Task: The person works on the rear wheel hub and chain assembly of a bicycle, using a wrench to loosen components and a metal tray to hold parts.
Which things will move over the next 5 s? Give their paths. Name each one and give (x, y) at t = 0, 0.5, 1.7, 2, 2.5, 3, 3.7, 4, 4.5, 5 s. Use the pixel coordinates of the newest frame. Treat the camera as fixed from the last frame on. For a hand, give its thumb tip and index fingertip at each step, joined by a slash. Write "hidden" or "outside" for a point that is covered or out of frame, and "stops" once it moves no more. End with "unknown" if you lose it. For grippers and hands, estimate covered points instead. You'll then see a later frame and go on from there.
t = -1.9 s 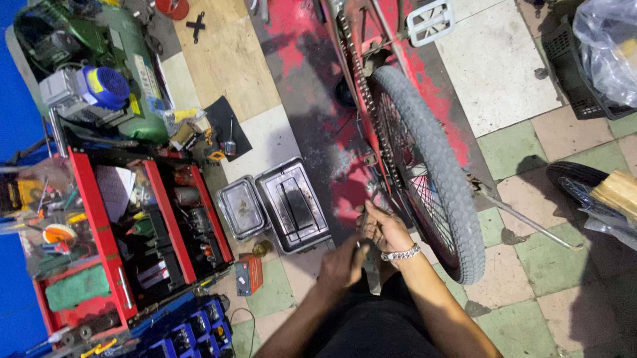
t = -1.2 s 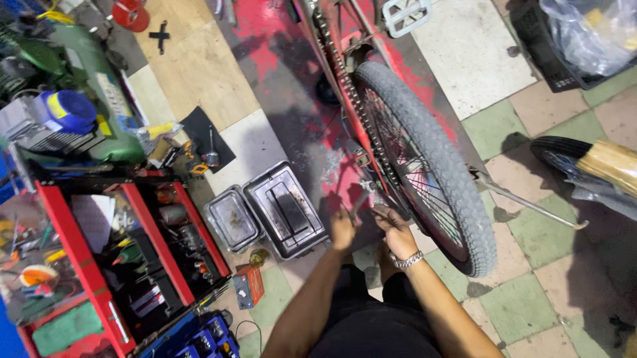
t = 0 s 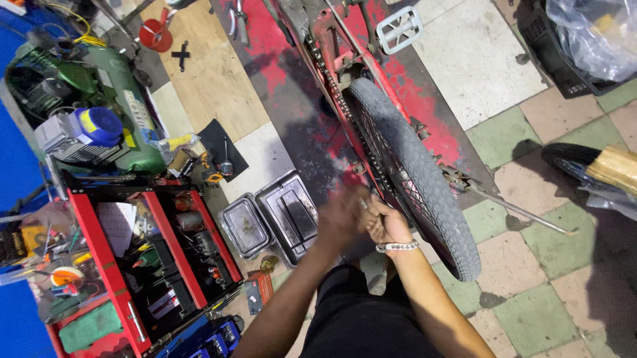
silver combination wrench: (364, 202) (355, 170) (355, 173) (352, 169) (380, 211) (372, 210) (368, 196) (381, 227) (348, 167) (371, 201)
left hand: (368, 206)/(360, 189) (339, 137)/(342, 142) (328, 123)/(328, 119) (338, 130)/(341, 139) (378, 217)/(391, 234) (377, 216)/(370, 203) (365, 191)/(373, 201) (399, 262)/(405, 272) (324, 129)/(320, 128) (365, 193)/(372, 200)
right hand: (374, 199)/(364, 196) (380, 221)/(370, 217) (390, 213)/(376, 217) (388, 215)/(376, 216) (399, 222)/(396, 220) (402, 224)/(391, 222) (397, 219)/(394, 216) (405, 215)/(397, 215) (401, 212)/(386, 214) (397, 220)/(392, 214)

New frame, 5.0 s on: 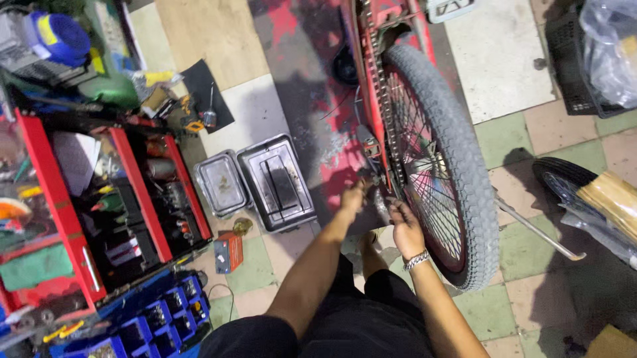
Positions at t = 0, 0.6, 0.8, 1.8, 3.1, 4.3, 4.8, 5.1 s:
silver combination wrench: (366, 186) (372, 215) (356, 160) (351, 169) (367, 202) (357, 190) (365, 214) (337, 130)
small dark axle nut: hidden hidden hidden hidden hidden hidden (327, 211) (309, 214)
left hand: (362, 178)/(367, 186) (380, 232)/(362, 227) (342, 118)/(337, 113) (348, 166)/(334, 161) (366, 220)/(367, 230) (352, 174)/(354, 183) (334, 215)/(336, 205) (318, 217)/(318, 210)
right hand: (391, 211)/(387, 204) (382, 214)/(367, 214) (380, 210)/(369, 204) (363, 173)/(349, 164) (361, 205)/(360, 210) (352, 184)/(356, 182) (372, 212)/(362, 219) (357, 127)/(347, 129)

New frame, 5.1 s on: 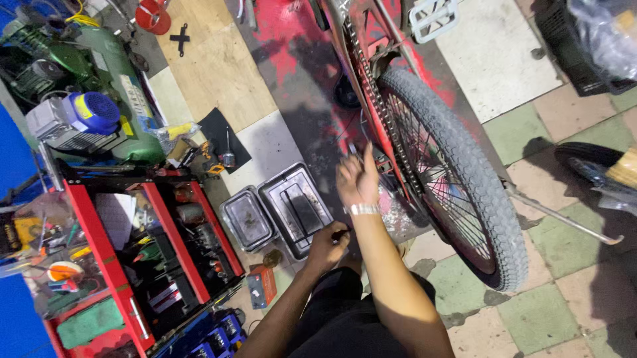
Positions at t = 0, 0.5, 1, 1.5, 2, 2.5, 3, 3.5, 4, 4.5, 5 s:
silver combination wrench: (353, 152) (401, 215) (355, 168) (386, 205) (385, 214) (405, 233) (410, 235) (415, 244) (384, 258) (362, 247) (348, 241)
small dark axle nut: (337, 236) (351, 225) (331, 192) (367, 206) (372, 204) (372, 203) (382, 205) (378, 206) (324, 221) (297, 243) hidden
left hand: (347, 237)/(345, 230) (366, 223)/(364, 215) (333, 188)/(335, 186) (380, 205)/(375, 196) (389, 205)/(381, 190) (386, 198)/(385, 194) (378, 190)/(381, 201) (371, 193)/(379, 202) (345, 229)/(336, 222) (301, 241)/(297, 237) (278, 256)/(279, 255)
right hand: (372, 147)/(363, 150) (390, 218)/(394, 222) (372, 173)/(364, 172) (379, 196)/(385, 197) (392, 203)/(395, 204) (400, 237)/(402, 239) (406, 239)/(409, 241) (409, 246)/(410, 253) (374, 257)/(378, 267) (335, 271)/(339, 276) (342, 232)/(342, 235)

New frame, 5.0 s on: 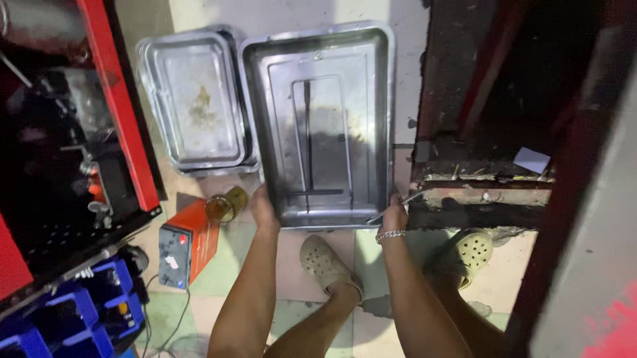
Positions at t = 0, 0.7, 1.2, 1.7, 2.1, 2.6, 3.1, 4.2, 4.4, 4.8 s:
silver combination wrench: (396, 208) (473, 306) outside outside outside hidden hidden hidden hidden hidden
large steel tray: (320, 127) (315, 174) outside outside stops
black T-handle socket wrench: (309, 144) (277, 179) (526, 200) (551, 187) stops
left hand: (263, 184)/(265, 182) (162, 266)/(179, 247) (355, 299)/(368, 292) (374, 303)/(359, 267) unknown
right hand: (394, 191)/(387, 192) (476, 290)/(451, 263) outside outside outside unknown

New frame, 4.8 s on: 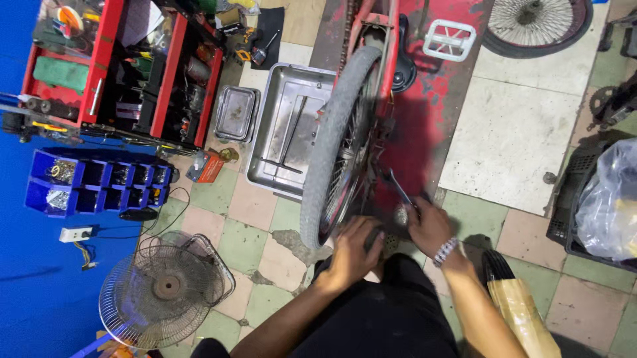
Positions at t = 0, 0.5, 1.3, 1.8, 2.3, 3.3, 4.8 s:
silver combination wrench: (401, 190) (415, 178) (352, 148) (318, 137) (251, 112) (277, 124) (259, 113)
metal bicycle kickstand: (290, 178) (212, 147) stops
left hand: (383, 234)/(381, 219) (437, 208)/(436, 208) (366, 144)/(367, 145) (310, 129)/(311, 137) (255, 109)/(249, 116) (277, 118)/(275, 125) (258, 109)/(262, 114)
right hand: (409, 208)/(410, 203) (416, 190)/(419, 188) (371, 134)/(368, 131) (325, 136)/(323, 135) (291, 130)/(292, 131) (259, 24)/(241, 28) (239, 46)/(238, 45)

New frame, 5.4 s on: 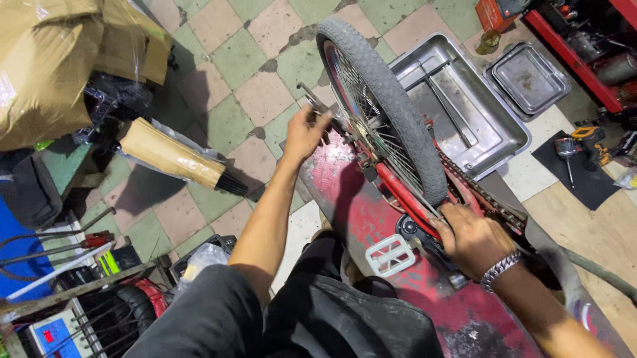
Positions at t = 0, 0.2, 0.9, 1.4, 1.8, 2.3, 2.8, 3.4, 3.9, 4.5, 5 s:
silver combination wrench: (322, 111) (335, 125) (356, 184) (308, 128) (341, 164) (355, 183) (312, 123) (316, 121) (321, 134) (338, 169) (313, 115)
left hand: (333, 114)/(326, 116) (341, 124)/(331, 121) (353, 181)/(355, 168) (319, 129)/(314, 132) (341, 177)/(345, 166) (350, 182)/(353, 171) (329, 125)/(326, 129) (331, 123)/(328, 124) (328, 133)/(323, 130) (338, 180)/(342, 165) (328, 126)/(326, 126)
right hand: (441, 223)/(448, 216) (446, 229)/(452, 220) (446, 239)/(448, 228) (435, 242)/(437, 227) (408, 250)/(421, 234) (368, 201)/(378, 189) (369, 187)/(386, 171) (373, 230)/(385, 193) (388, 191)/(392, 191) (386, 189)/(387, 190) (392, 188)/(395, 183)

